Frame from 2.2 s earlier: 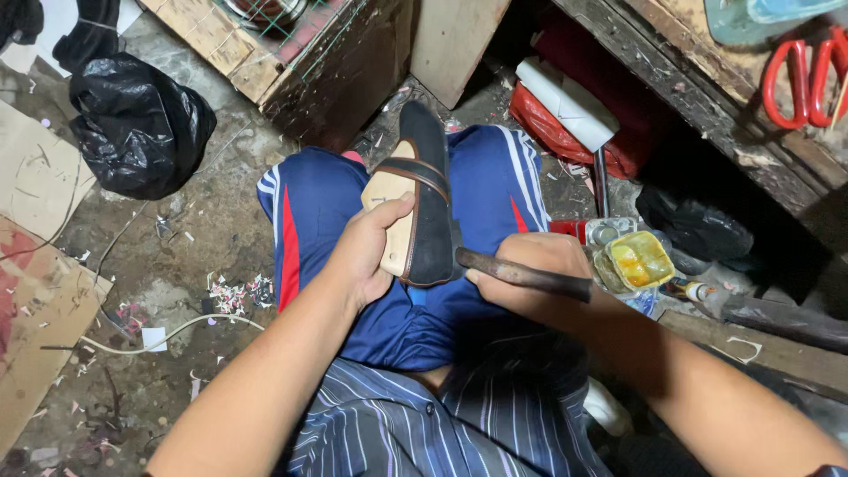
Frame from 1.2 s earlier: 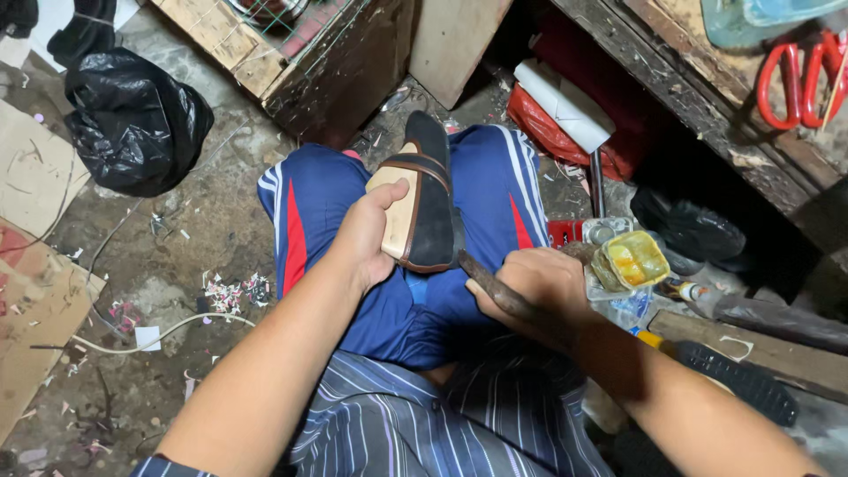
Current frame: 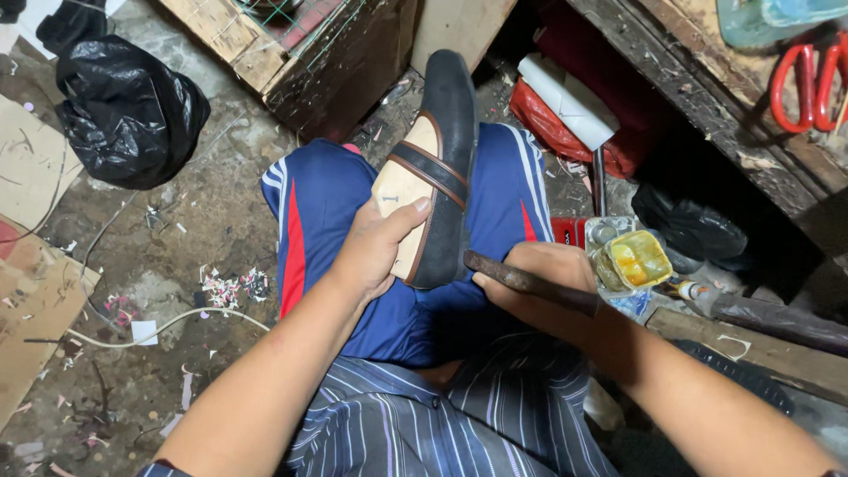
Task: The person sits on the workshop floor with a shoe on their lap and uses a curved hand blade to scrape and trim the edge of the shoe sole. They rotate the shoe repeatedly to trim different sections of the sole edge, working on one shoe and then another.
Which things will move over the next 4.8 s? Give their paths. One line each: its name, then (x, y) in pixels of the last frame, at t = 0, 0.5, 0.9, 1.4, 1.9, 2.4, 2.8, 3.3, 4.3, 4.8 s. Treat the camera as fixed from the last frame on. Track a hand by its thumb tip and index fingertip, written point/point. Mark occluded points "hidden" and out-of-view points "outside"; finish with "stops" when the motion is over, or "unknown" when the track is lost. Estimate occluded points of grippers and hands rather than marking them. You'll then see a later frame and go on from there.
black shoe with brown-trimmed strap on a wooden last: (435, 175) (438, 172) (438, 165) (432, 169) (359, 221) (346, 179) (379, 189) (433, 202) (429, 207) (361, 216)
cobbler's hammer with curved metal head: (533, 284) (538, 259) (513, 261) (534, 243) (551, 255) (505, 227) (520, 240) (594, 213) (465, 145) (500, 299)
left hand: (423, 203)/(434, 181) (427, 199)/(438, 177) (429, 196)/(438, 177) (420, 197)/(431, 175) (360, 259)/(383, 232) (364, 222)/(359, 183) (396, 249)/(388, 188) (390, 111)/(344, 113) (388, 120)/(334, 112) (222, 124)/(243, 129)
right hand: (484, 286)/(517, 288) (489, 267)/(518, 279) (478, 265)/(503, 270) (486, 255)/(489, 242) (513, 271)/(510, 278) (464, 248)/(480, 257) (473, 295)/(480, 228) (554, 235)/(555, 221) (477, 203)/(488, 186) (514, 301)/(522, 264)

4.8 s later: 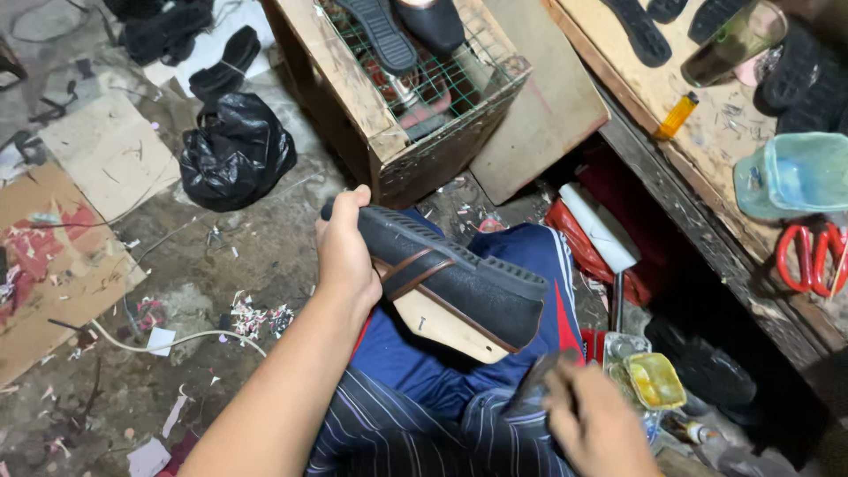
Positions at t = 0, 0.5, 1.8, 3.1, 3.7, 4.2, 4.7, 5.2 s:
black shoe with brown-trimmed strap on a wooden last: (437, 281) (596, 317) (554, 314) (505, 333) (495, 281) (478, 272) (477, 289) (435, 298)
cobbler's hammer with curved metal head: (541, 382) (535, 411) (535, 411) (535, 411) hidden hidden hidden (539, 367)
left hand: (360, 188)/(367, 194) (404, 265)/(434, 299) (529, 296)/(553, 234) (500, 293)/(513, 242) (439, 247)/(446, 210) (482, 258)/(451, 181) (475, 274)/(456, 211) (446, 246)/(416, 203)
right hand: (546, 390)/(558, 357) (682, 339)/(659, 295) (542, 359)/(562, 297) (562, 341)/(542, 296) (541, 382)/(566, 289) (540, 382)/(550, 304) (530, 406)/(544, 328) (538, 432)/(554, 372)

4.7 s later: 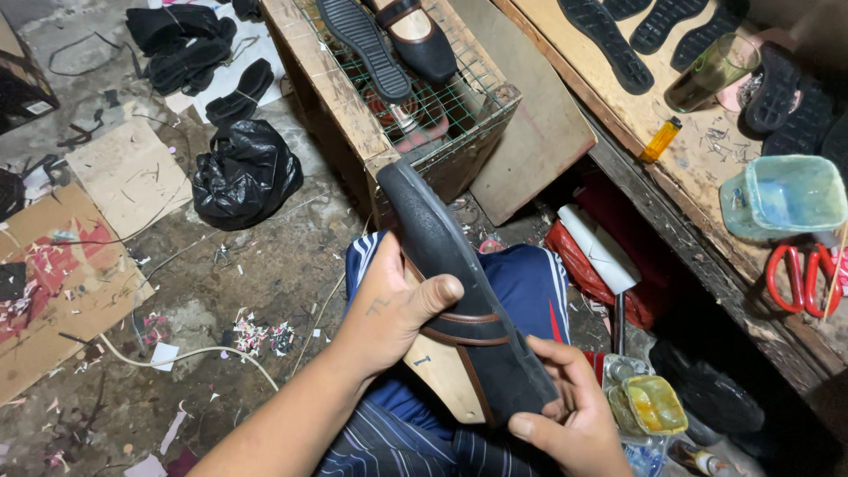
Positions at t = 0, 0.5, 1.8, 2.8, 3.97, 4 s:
black shoe with brown-trimmed strap on a wooden last: (464, 305) (423, 313) (435, 344) (415, 306) (469, 337) (469, 338)
cobbler's hammer with curved metal head: hidden (531, 387) (525, 320) (543, 399) (522, 421) (522, 421)
left hand: (452, 286)/(442, 229) (433, 263)/(407, 222) (447, 279)/(437, 267) (420, 248)/(425, 220) (400, 318)/(372, 277) (398, 318)/(370, 279)
right hand: (520, 425)/(535, 347) (530, 454)/(546, 392) (500, 352)/(535, 379) (546, 436)/(560, 400) (537, 383)/(540, 324) (537, 383)/(540, 324)

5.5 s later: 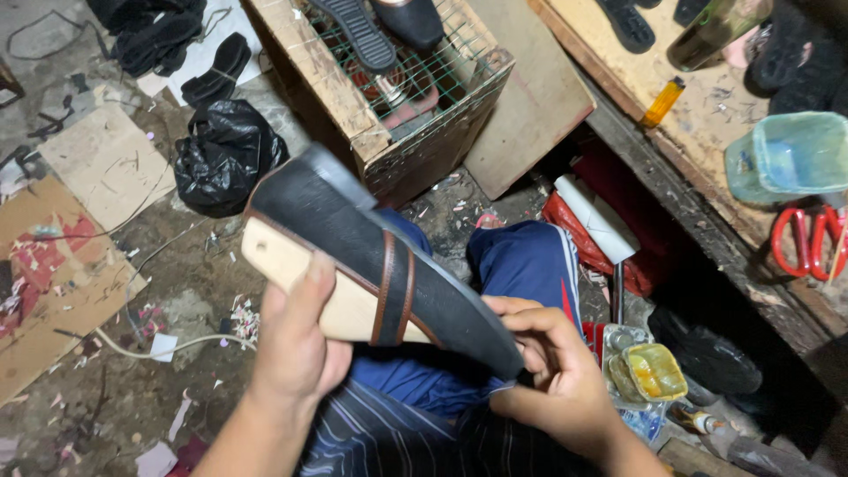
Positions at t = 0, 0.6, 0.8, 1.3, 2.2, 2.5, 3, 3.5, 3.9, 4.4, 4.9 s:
black shoe with brown-trimmed strap on a wooden last: (378, 272) (389, 268) (391, 268) (404, 282) (433, 304) (433, 307) (390, 308) (415, 317) (409, 315) (408, 312) (397, 301)
cobbler's hammer with curved metal head: (523, 397) (523, 397) (523, 397) (523, 397) hidden hidden (559, 368) (498, 320) (503, 299) (501, 291) (494, 276)
left hand: (320, 264)/(338, 220) (343, 244)/(350, 206) (344, 246)/(354, 209) (334, 262)/(330, 197) (350, 274)/(346, 218) (355, 279)/(349, 216) (388, 246)/(387, 226) (437, 246)/(425, 235) (435, 246)/(430, 242) (438, 250)/(428, 235) (431, 239)/(426, 232)
right hand: (498, 386)/(502, 321) (503, 315)/(480, 306) (501, 315)/(479, 310) (533, 358)/(513, 296) (566, 376)/(542, 312) (560, 373)/(537, 315) (578, 408)/(588, 376) (486, 331)/(484, 334) (482, 302)/(491, 320) (476, 301)/(489, 320) (466, 296)/(487, 317)

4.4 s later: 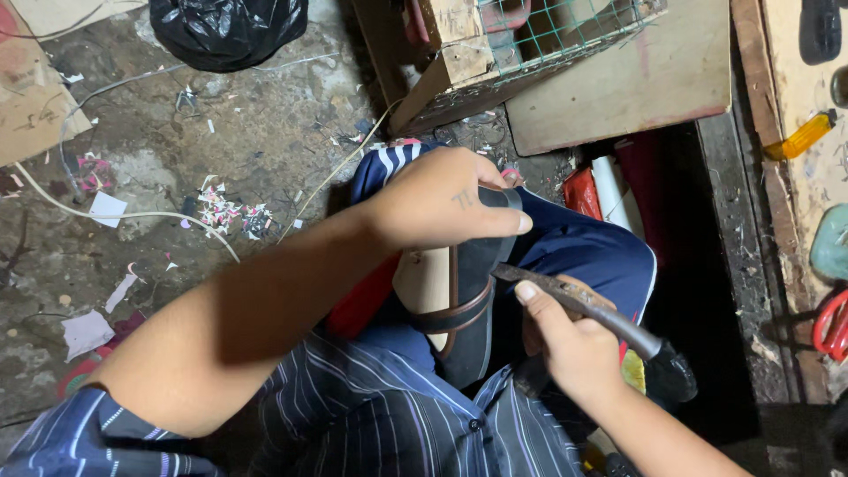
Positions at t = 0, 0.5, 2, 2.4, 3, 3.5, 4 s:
cobbler's hammer with curved metal head: (578, 302) (578, 296) (577, 269) (550, 302) (554, 302) (521, 315) (520, 291)
left hand: (520, 232)/(498, 201) (519, 218)/(500, 199) (508, 191)/(471, 197) (505, 194)/(451, 195) (479, 177)/(479, 178) (485, 181)/(462, 202) (483, 183)/(461, 205)
right hand: (525, 290)/(529, 312) (518, 283)/(532, 311) (510, 275)/(555, 285) (498, 277)/(536, 285) (520, 294)/(517, 287) (486, 292)/(500, 298) (485, 284)/(501, 297)

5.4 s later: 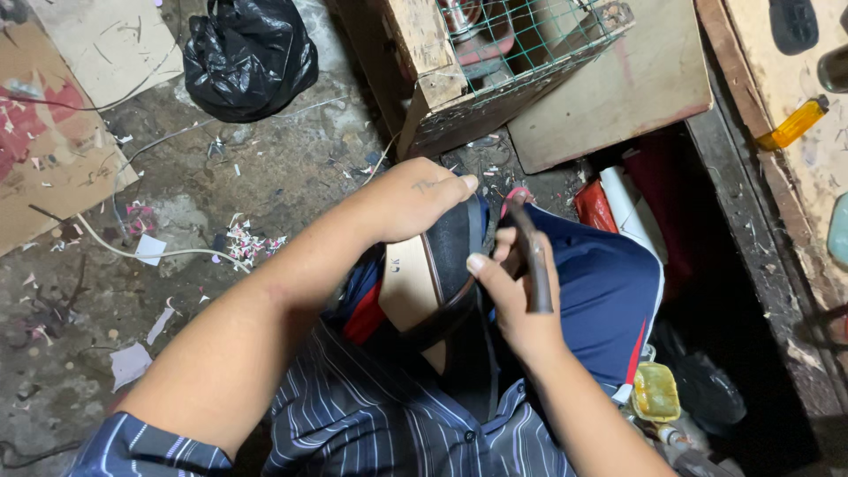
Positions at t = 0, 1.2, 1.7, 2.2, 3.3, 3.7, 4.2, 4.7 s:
black shoe with brown-trimmed strap on a wooden last: (444, 291) (442, 292) (443, 292) (441, 290) (443, 293) (460, 281) (523, 367) (519, 364)
cobbler's hammer with curved metal head: (533, 254) (515, 312) (518, 272) (513, 225) (520, 269) (558, 249) (595, 287) (618, 337)
left hand: (470, 182)/(439, 213) (469, 184)/(437, 210) (470, 182)/(436, 209) (470, 166)/(441, 211) (467, 175)/(436, 209) (493, 157)/(479, 193) (548, 288)/(533, 292) (536, 323)/(540, 298)
right hand: (477, 271)/(502, 245) (474, 281)/(497, 294) (477, 253)/(498, 269) (473, 221)/(498, 209) (474, 237)/(491, 252) (516, 245)/(519, 208) (545, 259)/(566, 284) (550, 343)/(555, 300)

